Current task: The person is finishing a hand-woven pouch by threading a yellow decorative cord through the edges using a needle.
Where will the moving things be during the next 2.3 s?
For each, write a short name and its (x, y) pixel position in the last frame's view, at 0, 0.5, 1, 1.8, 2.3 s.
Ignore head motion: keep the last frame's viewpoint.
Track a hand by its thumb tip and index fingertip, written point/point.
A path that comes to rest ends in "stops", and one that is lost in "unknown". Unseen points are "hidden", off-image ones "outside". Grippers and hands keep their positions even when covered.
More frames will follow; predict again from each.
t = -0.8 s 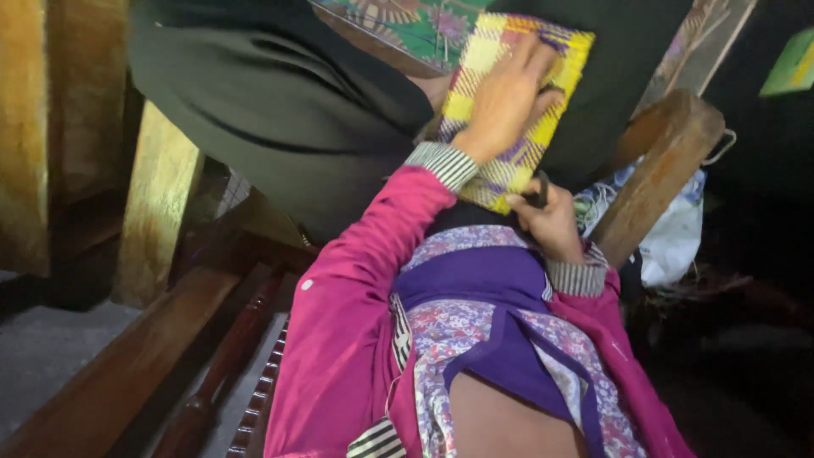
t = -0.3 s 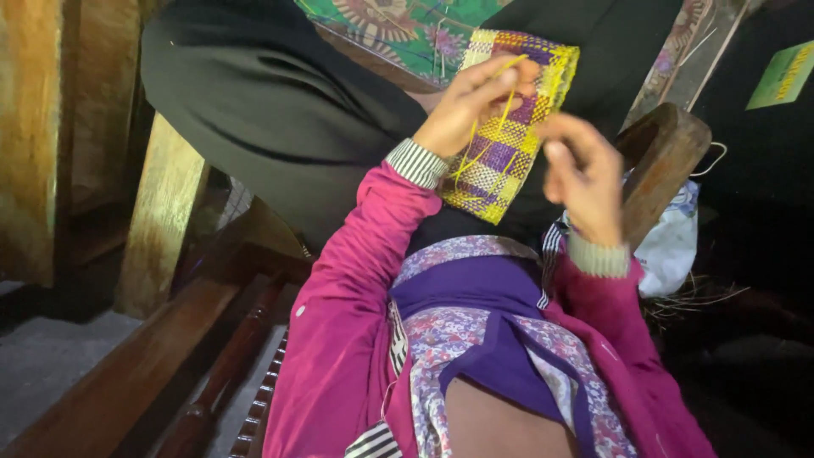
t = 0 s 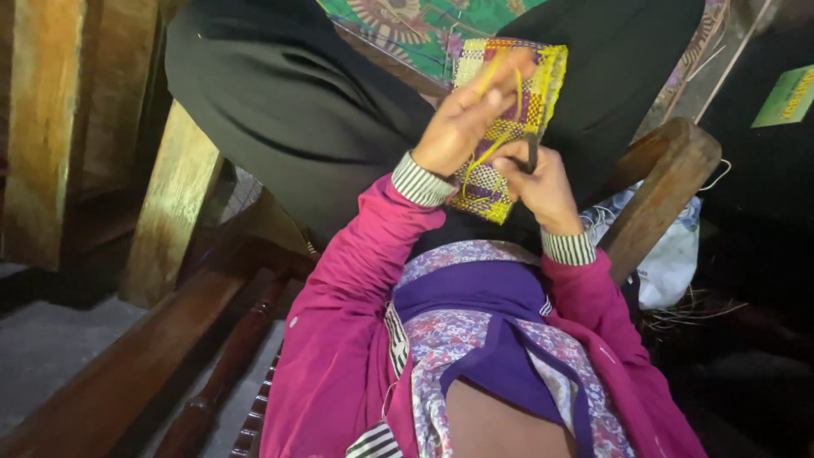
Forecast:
yellow cord: (514, 95) (505, 90) (512, 49) (498, 37) (495, 20)
metal needle: hidden hidden (537, 202) (529, 173) (569, 146)
thin dark blade tool: (532, 153) (570, 147) (590, 165) (563, 194) (601, 174)
left hand: (500, 93)/(523, 53) (472, 69)/(496, 44) (465, 67)/(438, 45) (524, 94)/(519, 110) (486, 57)/(481, 34)
right hand: (495, 159)/(491, 155) (527, 150)/(514, 157) (542, 164)/(533, 157) (525, 191)/(521, 197) (571, 164)/(577, 149)

